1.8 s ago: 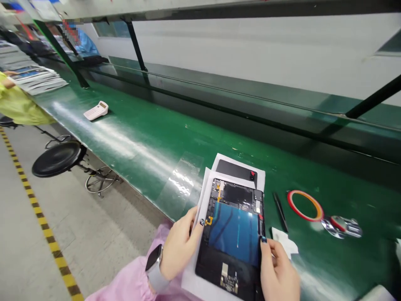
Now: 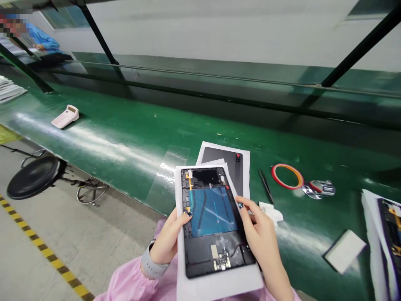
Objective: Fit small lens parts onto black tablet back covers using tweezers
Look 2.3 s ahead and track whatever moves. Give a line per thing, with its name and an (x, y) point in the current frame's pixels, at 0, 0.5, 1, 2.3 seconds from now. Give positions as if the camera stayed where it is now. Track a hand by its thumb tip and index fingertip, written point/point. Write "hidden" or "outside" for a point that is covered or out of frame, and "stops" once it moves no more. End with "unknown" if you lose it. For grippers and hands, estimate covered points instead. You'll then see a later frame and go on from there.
stack of tablet covers with blue inner film on foam sheets: (213, 221) (209, 208) (206, 196) (219, 182)
right hand: (242, 206)/(235, 201) (238, 216)/(241, 218) (276, 202)/(235, 203) (243, 184)/(245, 187)

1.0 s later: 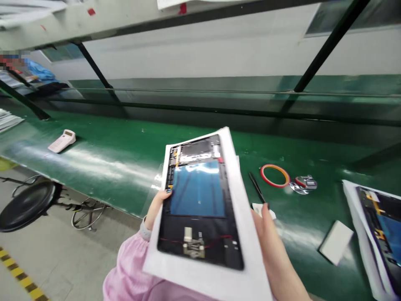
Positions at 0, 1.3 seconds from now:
stack of tablet covers with blue inner film on foam sheets: (199, 203) (212, 189)
left hand: (169, 185)/(173, 185) (196, 172)/(193, 169)
right hand: (260, 200)/(227, 207) (235, 188)/(237, 191)

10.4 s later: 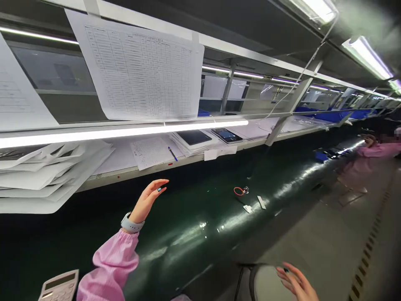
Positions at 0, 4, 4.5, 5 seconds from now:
stack of black tablet back covers on foam sheets: (193, 137) (230, 206) (237, 214) (242, 214)

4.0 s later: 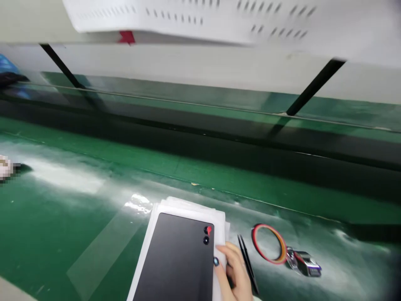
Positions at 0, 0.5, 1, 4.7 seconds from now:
stack of black tablet back covers on foam sheets: (178, 261) (175, 300) outside outside
small red lens film tab: (209, 230) (209, 219) (208, 206) hidden
right hand: (220, 259)/(215, 250) (203, 226)/(204, 225) (203, 211)/(207, 212) unknown

